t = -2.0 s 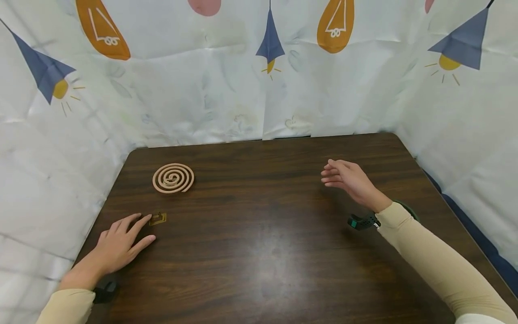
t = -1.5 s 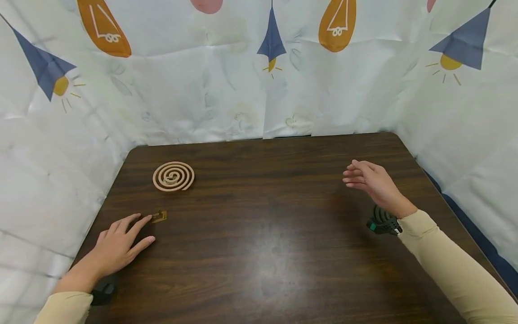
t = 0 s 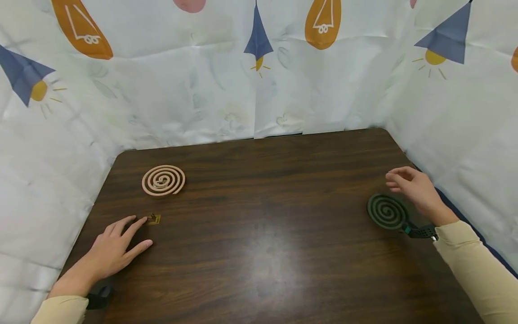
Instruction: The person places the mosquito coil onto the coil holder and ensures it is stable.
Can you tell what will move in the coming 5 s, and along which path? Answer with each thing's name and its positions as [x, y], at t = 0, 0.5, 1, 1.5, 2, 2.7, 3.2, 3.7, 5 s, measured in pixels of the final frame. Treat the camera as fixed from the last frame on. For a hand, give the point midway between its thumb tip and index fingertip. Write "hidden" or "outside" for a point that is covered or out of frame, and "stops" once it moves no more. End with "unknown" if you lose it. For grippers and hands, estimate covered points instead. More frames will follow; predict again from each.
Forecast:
dark green mosquito coil: [388, 212] [388, 212] [388, 212] [387, 211] [386, 213] [385, 215] [384, 213] [382, 211] [380, 204]
right hand: [382, 175] [382, 189] [384, 195] [382, 199] [381, 201] [381, 205] [383, 203] [384, 200] [379, 196]

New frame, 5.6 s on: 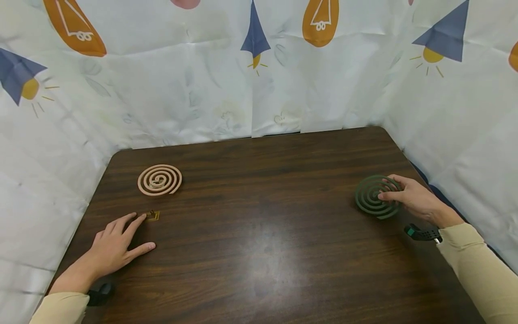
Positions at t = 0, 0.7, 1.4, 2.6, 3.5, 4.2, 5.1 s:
dark green mosquito coil: [377, 196] [375, 191] [372, 187] [359, 183] [346, 179] [340, 179] [331, 178]
right hand: [375, 192] [377, 179] [368, 179] [354, 175] [346, 169] [334, 171] [327, 168]

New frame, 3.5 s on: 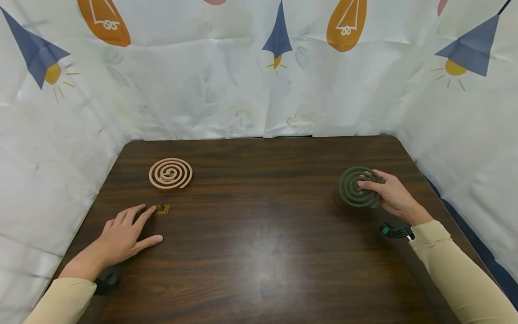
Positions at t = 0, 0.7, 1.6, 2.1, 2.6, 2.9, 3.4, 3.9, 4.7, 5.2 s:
dark green mosquito coil: [360, 186] [353, 185] [344, 184] [338, 184] [334, 184] [331, 183] [327, 183] [323, 182] [315, 183] [309, 183]
right hand: [361, 176] [348, 177] [341, 174] [335, 174] [330, 174] [327, 174] [321, 175] [318, 173] [307, 176] [301, 176]

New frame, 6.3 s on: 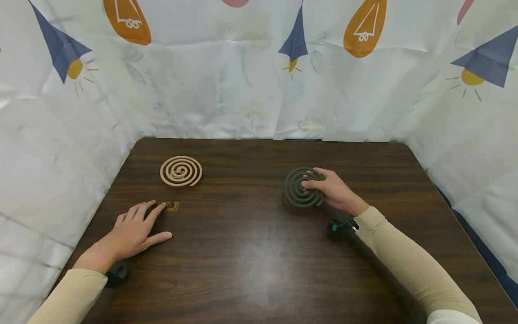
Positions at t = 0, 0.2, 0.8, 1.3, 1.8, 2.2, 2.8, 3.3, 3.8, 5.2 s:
dark green mosquito coil: [305, 186] [302, 188] [293, 188] [284, 188] [277, 189] [271, 188] [259, 189] [251, 189] [246, 189] [220, 193]
right hand: [298, 176] [295, 177] [286, 177] [275, 180] [268, 182] [262, 180] [251, 180] [244, 178] [239, 178] [214, 182]

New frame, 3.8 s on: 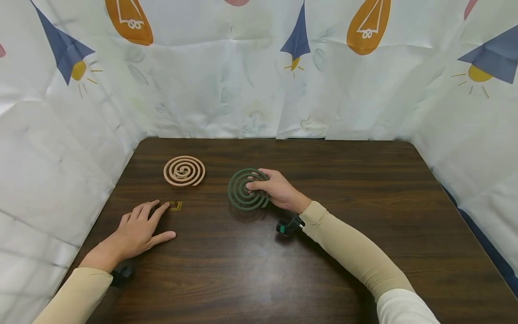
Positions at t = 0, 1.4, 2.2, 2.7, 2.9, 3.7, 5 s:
dark green mosquito coil: [248, 189] [223, 193] [210, 196] [200, 199] [197, 200] [185, 203] [177, 202]
right hand: [241, 178] [217, 182] [203, 185] [191, 187] [184, 193] [171, 196] [164, 196]

